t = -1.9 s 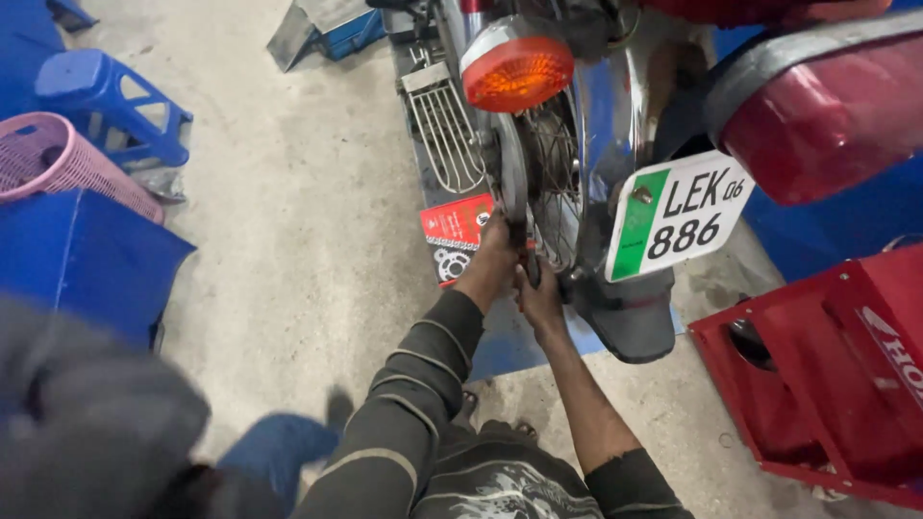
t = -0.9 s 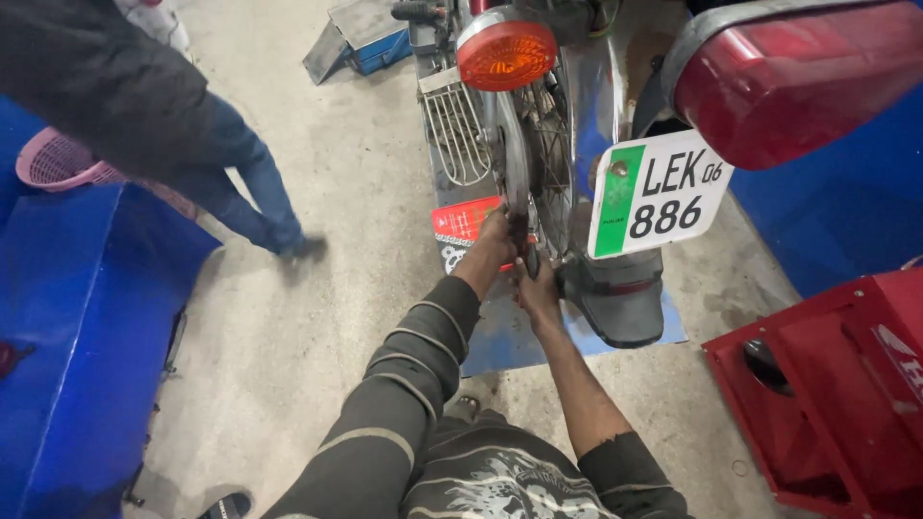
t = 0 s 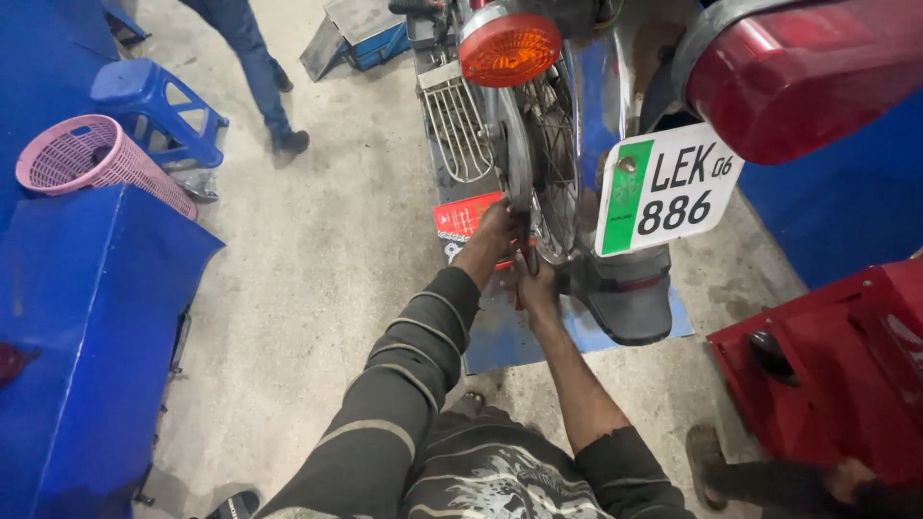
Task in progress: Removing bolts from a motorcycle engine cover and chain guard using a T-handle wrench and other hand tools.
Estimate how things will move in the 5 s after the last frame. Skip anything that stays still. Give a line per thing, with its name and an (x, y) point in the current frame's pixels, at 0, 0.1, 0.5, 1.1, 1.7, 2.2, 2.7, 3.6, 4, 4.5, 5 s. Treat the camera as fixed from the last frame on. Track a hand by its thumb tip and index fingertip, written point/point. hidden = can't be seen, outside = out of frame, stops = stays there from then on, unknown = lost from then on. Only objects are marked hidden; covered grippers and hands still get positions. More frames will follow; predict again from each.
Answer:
red and black pliers: (528, 259) (528, 259) (529, 254) (534, 259) (541, 266) (552, 300) (534, 249) (527, 227) (535, 227) (543, 238) (536, 247)
left hand: (508, 201)/(521, 209) (508, 201)/(519, 209) (510, 199)/(519, 208) (534, 212)/(516, 204) (535, 220)/(515, 207) (529, 201)/(523, 194) (504, 185)/(518, 200) (504, 181)/(513, 194) (508, 186)/(517, 202) (510, 184)/(522, 210) (511, 170)/(523, 178)
right hand: (514, 253)/(514, 259) (516, 251)/(516, 257) (516, 248)/(515, 262) (522, 262)/(518, 272) (526, 267)/(523, 280) (539, 305)/(536, 316) (524, 243)/(523, 253) (513, 224)/(515, 235) (519, 226)/(531, 233) (523, 244)/(525, 251) (527, 252)/(524, 256)

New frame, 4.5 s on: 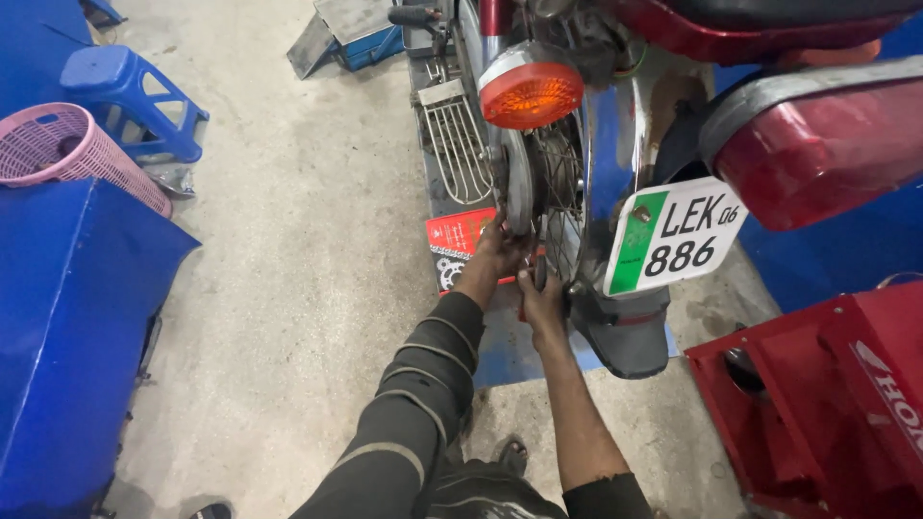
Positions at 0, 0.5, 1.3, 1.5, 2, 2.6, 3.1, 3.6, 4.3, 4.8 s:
red and black pliers: (538, 267) (531, 278) (522, 301) (513, 302) hidden hidden hidden hidden hidden hidden
screwdriver with black and orange handle: hidden hidden hidden hidden hidden (420, 8) (420, 8) (420, 8) (425, 13) (415, 43)
left hand: (505, 206)/(514, 230) (505, 192)/(517, 200) (499, 269)/(490, 275) (495, 291)/(485, 298) (470, 245)/(469, 248) (354, 123)/(355, 127) (360, 26)/(365, 33) (398, 5)/(401, 2) (406, 14)/(410, 15) (404, 45)/(409, 54)
right hand: (518, 272)/(519, 278) (521, 279)/(518, 283) (512, 309)/(516, 310) (504, 301)/(517, 287) (474, 257)/(478, 247) (383, 128)/(389, 130) (375, 31)/(382, 36) (403, 11)/(410, 19) (413, 7)/(421, 22) (403, 47)/(416, 64)

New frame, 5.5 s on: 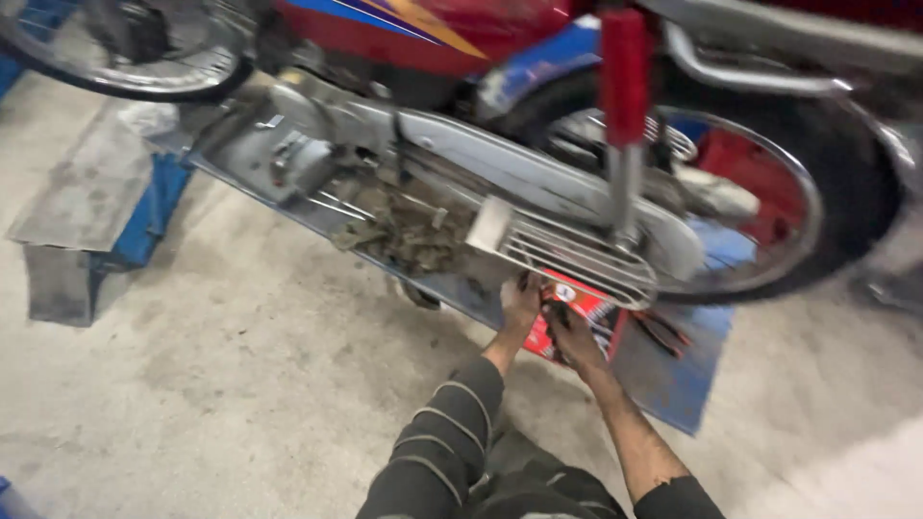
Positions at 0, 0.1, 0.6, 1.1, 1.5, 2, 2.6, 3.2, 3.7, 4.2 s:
screwdriver with black and orange handle: (552, 300) (594, 323) (766, 334) (807, 329) (800, 318) (815, 312) (795, 306) (780, 310) (768, 305) (810, 316)
left hand: (539, 274)/(541, 280) (588, 286)/(587, 291) (724, 281)/(709, 280) (715, 273)/(690, 272) (720, 268)/(690, 270) (719, 270)/(698, 268) (731, 268)/(712, 268) (722, 267)/(701, 268) (740, 266)/(719, 267) (722, 262)/(697, 271)
right hand: (542, 313)/(544, 315) (587, 324)/(589, 327) (766, 343)/(751, 343) (835, 335)/(797, 326) (828, 322)/(796, 312) (845, 320)/(806, 306) (826, 312)/(786, 296) (807, 313)/(773, 299) (788, 308)/(762, 303) (811, 333)/(819, 342)

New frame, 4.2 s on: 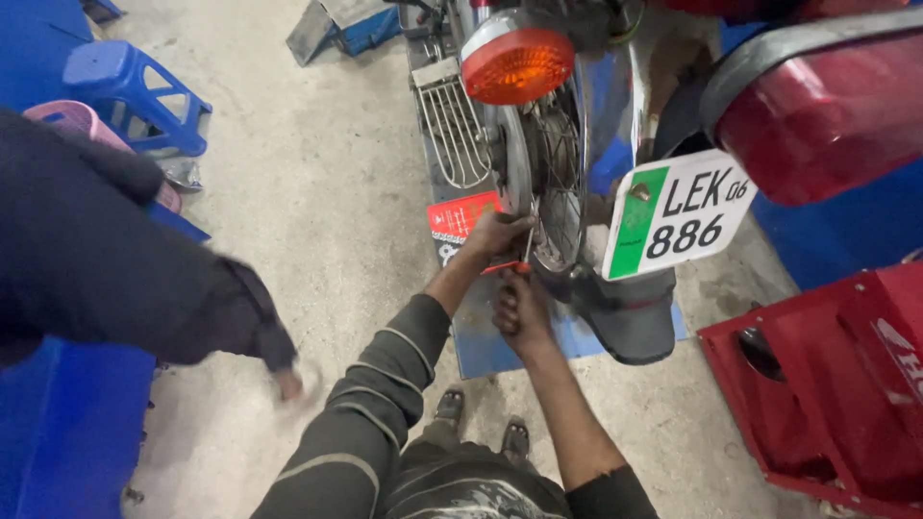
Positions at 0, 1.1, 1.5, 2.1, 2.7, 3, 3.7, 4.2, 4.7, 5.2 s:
red and black pliers: hidden hidden hidden (445, 232) (354, 118) (364, 61) outside outside stops
screwdriver with black and orange handle: (524, 268) (516, 301) (514, 305) (450, 236) (354, 119) (364, 68) outside outside stops
left hand: (547, 223)/(539, 228) (503, 307)/(493, 306) (501, 312)/(496, 310) (451, 230)/(447, 236) (363, 121)/(362, 130) (372, 63)/(371, 71) outside (431, 9)/(437, 13) (445, 94)/(443, 98) (448, 58)/(448, 61)
right hand: (504, 269)/(503, 280) (507, 325)/(527, 296) (498, 312)/(528, 304) (434, 260)/(457, 241) (323, 109)/(341, 110) (347, 40)/(358, 52) outside (433, 25)/(439, 36) (435, 80)/(440, 90) (471, 126)/(463, 143)

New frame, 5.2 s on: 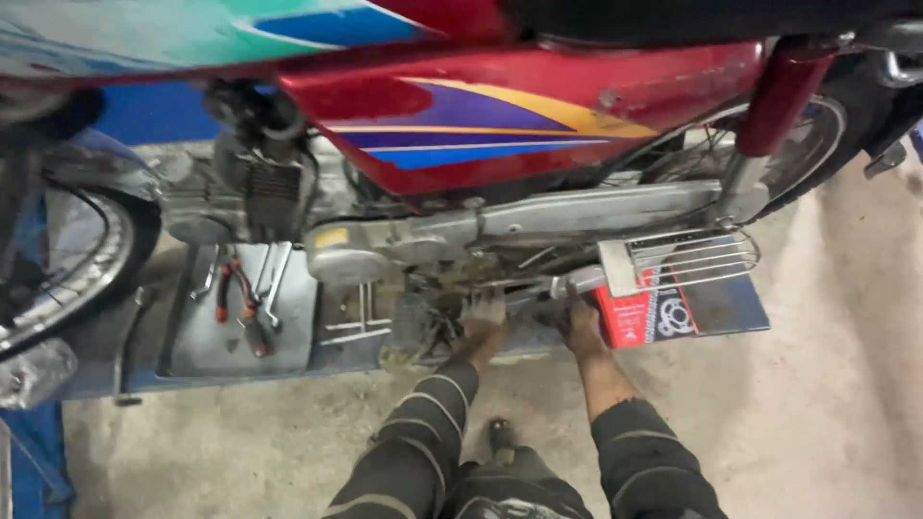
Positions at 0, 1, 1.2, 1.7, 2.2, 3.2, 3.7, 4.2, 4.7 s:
silver lower chain guard half with round hole: (560, 287) (524, 323) (477, 343) (331, 356) (224, 325) (190, 281) (199, 280) (178, 300) (178, 300)
metal tool tray: (242, 300) (242, 300) (242, 300) (242, 300) (249, 298) (289, 298) (285, 297) (290, 307) (290, 307)
left hand: (499, 290)/(498, 291) (423, 382)/(418, 361) (363, 418)/(360, 394) (244, 474)/(236, 448) (158, 443)/(148, 429) (153, 341)/(143, 332) (153, 332)/(146, 333) (350, 341)/(345, 348) (592, 285)/(586, 280)
right hand: (567, 284)/(562, 302) (482, 338)/(486, 353) (425, 364)/(442, 375) (250, 401)/(287, 392) (306, 347)/(326, 346) (353, 336)/(361, 344) (337, 336)/(351, 337) (397, 334)/(401, 344) (673, 295)/(662, 301)

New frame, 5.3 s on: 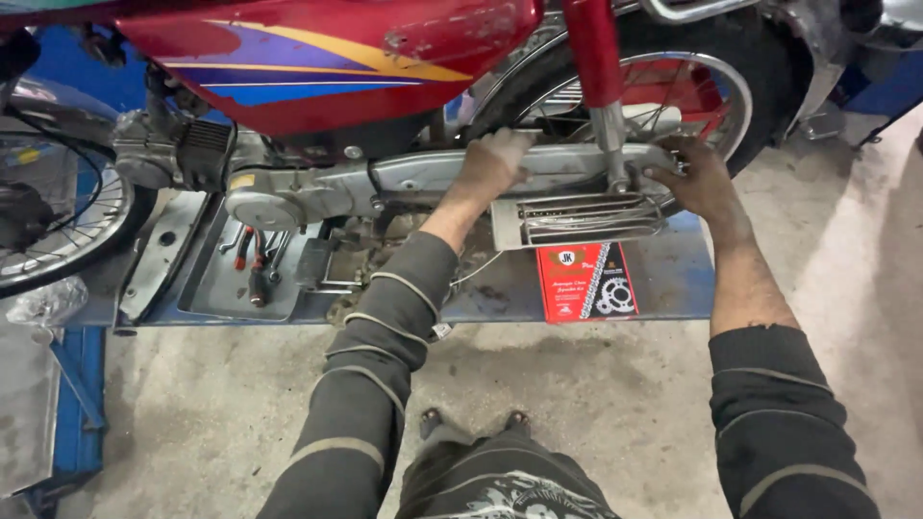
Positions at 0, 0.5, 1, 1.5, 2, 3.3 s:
silver upper chain guard half: (526, 169) (536, 156) (535, 157) (536, 151) (549, 148) (650, 139)
left hand: (530, 177)/(528, 150) (550, 166)/(545, 129) (554, 163)/(542, 126) (562, 162)/(552, 123) (573, 155)/(571, 114) (565, 129)/(542, 101)
right hand: (646, 171)/(659, 140) (669, 151)/(680, 123) (652, 173)/(662, 124) (658, 167)/(665, 118) (661, 158)/(679, 101) (740, 155)/(777, 115)

